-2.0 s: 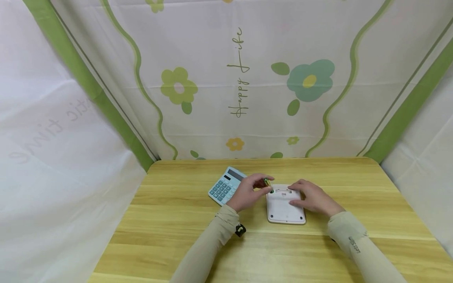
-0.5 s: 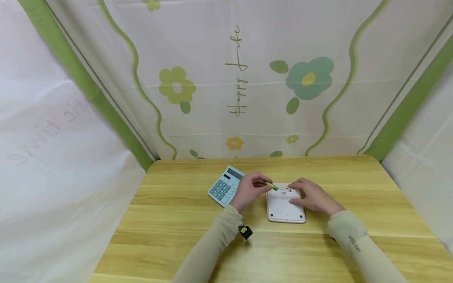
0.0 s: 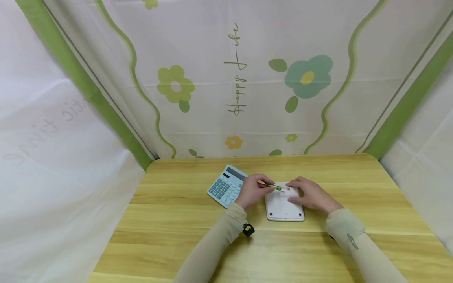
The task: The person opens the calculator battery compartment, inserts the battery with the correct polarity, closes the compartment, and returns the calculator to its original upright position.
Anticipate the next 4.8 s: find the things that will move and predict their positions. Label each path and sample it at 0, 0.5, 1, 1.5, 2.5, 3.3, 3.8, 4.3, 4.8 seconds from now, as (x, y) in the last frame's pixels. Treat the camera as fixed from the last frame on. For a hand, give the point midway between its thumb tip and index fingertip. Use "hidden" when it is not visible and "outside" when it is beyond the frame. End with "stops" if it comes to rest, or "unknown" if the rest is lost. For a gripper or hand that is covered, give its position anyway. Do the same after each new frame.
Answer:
green battery: (275, 186) (280, 187) stops
left hand: (276, 188) (280, 188) (280, 189) (279, 192) (281, 196) (277, 196) unknown
right hand: (289, 194) (289, 194) (289, 194) (288, 194) (287, 194) (287, 193) (292, 190) (313, 187) (313, 191)

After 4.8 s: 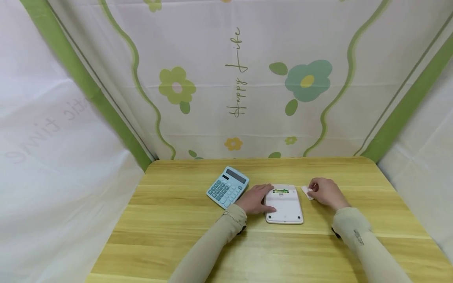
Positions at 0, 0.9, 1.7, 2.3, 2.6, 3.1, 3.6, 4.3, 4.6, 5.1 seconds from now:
small pale pink battery cover: (308, 192) (300, 179) (298, 176) (290, 186) (285, 188) (277, 189) stops
right hand: (311, 193) (302, 184) (301, 180) (292, 191) (287, 193) (280, 196) stops

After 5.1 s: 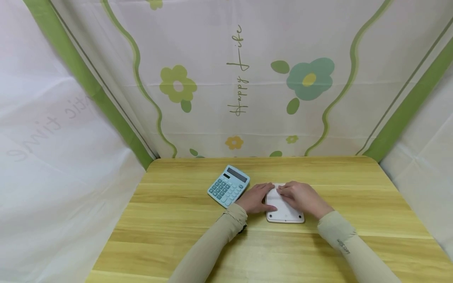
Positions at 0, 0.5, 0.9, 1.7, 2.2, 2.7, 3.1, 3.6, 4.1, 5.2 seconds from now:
pink calculator: (285, 204) (285, 204) (285, 204) (285, 200) (288, 198) (289, 194) (291, 195) (292, 192) (293, 191) (289, 194)
left hand: (277, 198) (277, 198) (271, 193) (270, 187) (276, 182) (281, 183) (281, 182) (273, 184) (274, 189) (273, 196)
right hand: (281, 196) (294, 194) (295, 194) (294, 192) (291, 192) (293, 187) (293, 187) (299, 184) (304, 179) (299, 188)

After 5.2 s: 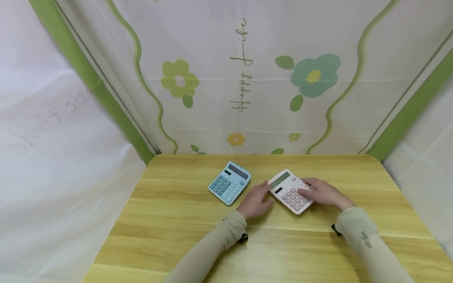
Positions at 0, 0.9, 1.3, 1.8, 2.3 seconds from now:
pink calculator: (291, 192) (293, 194) (292, 194) (285, 190) (277, 185)
right hand: (301, 186) (304, 199) (304, 198) (297, 193) (289, 188)

